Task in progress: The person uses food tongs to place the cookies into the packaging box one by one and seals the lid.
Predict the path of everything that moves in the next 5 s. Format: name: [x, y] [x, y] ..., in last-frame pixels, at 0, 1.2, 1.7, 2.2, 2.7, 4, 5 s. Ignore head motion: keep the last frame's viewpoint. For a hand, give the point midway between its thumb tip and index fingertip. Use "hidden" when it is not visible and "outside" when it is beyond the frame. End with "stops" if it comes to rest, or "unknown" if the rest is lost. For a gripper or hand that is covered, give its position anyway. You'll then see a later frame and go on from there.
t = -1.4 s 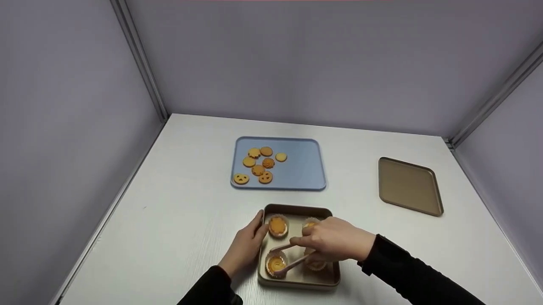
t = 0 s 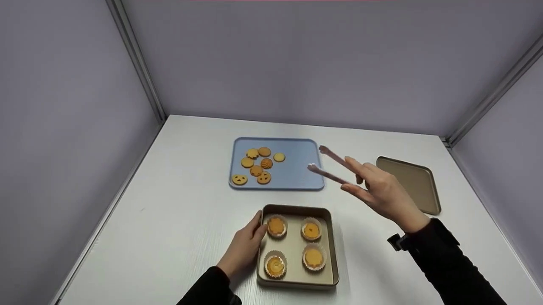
pink food tongs: [341, 172] [352, 173] [350, 182] [352, 184] [352, 186] stops
right hand: [344, 175] [354, 172] [349, 182] [350, 187] [351, 187] [389, 188] [397, 204]

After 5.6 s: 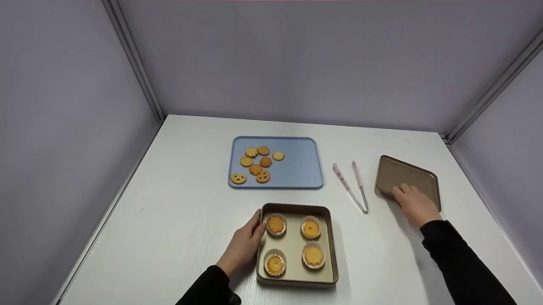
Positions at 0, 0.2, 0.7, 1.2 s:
square gold tin lid: [408, 183] [412, 181] [419, 160] [404, 157]
right hand: [397, 197] [399, 190] [418, 161] [420, 144]

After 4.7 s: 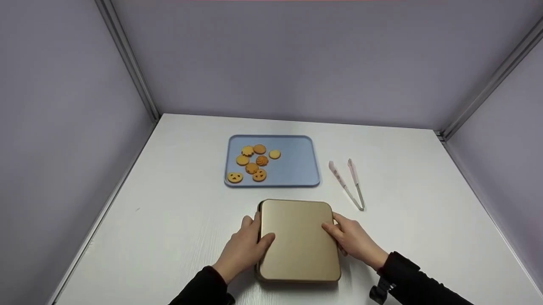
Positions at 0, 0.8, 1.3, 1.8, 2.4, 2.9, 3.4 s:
left hand: [267, 222] [261, 218] [263, 199] [267, 202] [268, 203] [264, 200] [277, 233]
right hand: [320, 224] [324, 212] [302, 273] [302, 267] [304, 270] [310, 252] [316, 227]

